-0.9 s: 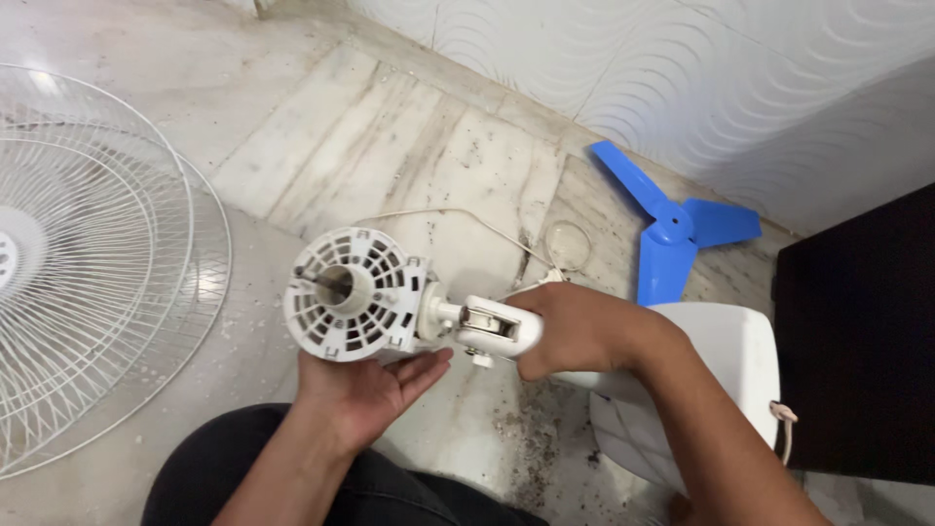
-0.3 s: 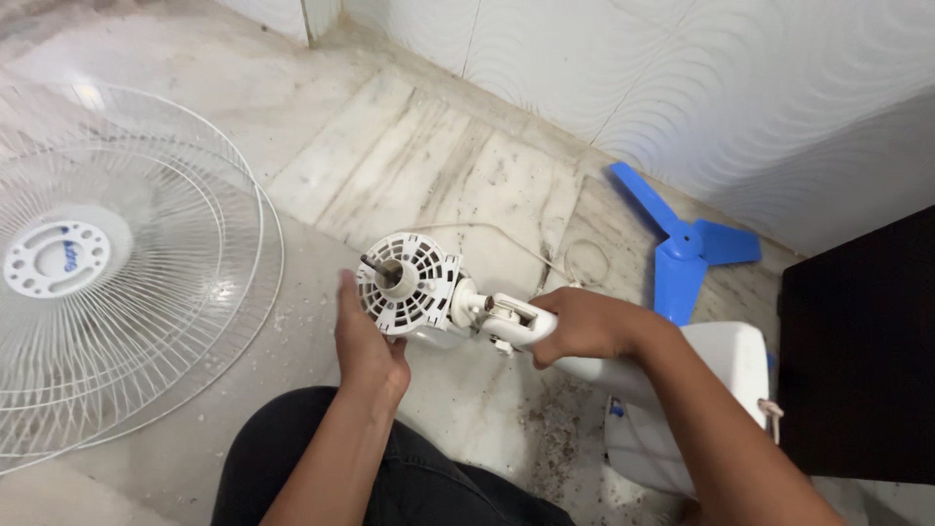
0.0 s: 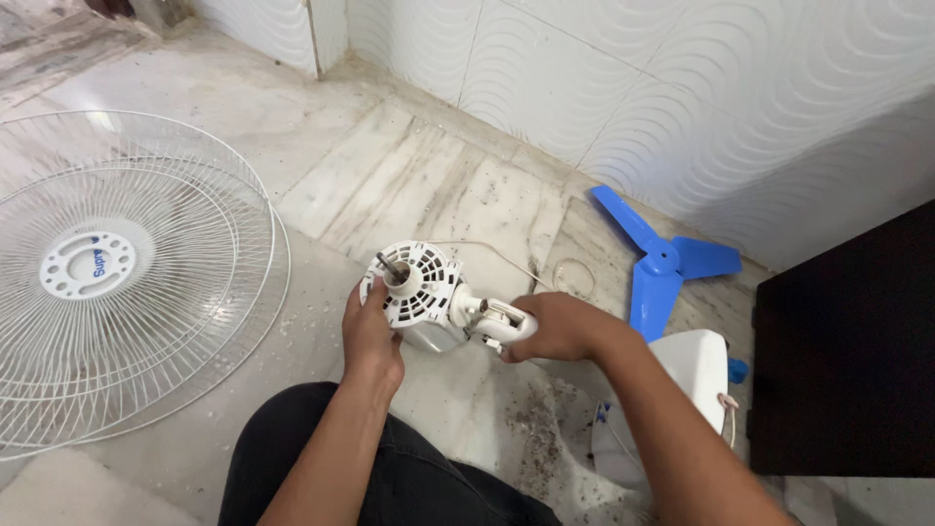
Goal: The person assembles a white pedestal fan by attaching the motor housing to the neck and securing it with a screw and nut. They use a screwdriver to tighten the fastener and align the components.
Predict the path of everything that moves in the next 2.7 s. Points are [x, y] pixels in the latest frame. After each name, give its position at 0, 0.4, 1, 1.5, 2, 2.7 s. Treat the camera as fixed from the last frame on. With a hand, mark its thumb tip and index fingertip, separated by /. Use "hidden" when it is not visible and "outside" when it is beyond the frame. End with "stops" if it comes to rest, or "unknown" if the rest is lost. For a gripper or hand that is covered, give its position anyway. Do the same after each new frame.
white fan body with motor, neck and base: [514, 327] [539, 337] [544, 308] [528, 228] [492, 201] [516, 203]
left hand: [377, 280]/[383, 270] [393, 285]/[390, 271] [414, 308]/[380, 279] [467, 331]/[408, 287] [513, 324]/[446, 294] [519, 335]/[460, 268]
right hand: [513, 364]/[512, 324] [501, 364]/[507, 324] [513, 335]/[504, 293] [502, 256]/[484, 250] [500, 251]/[473, 200] [572, 281]/[569, 262]

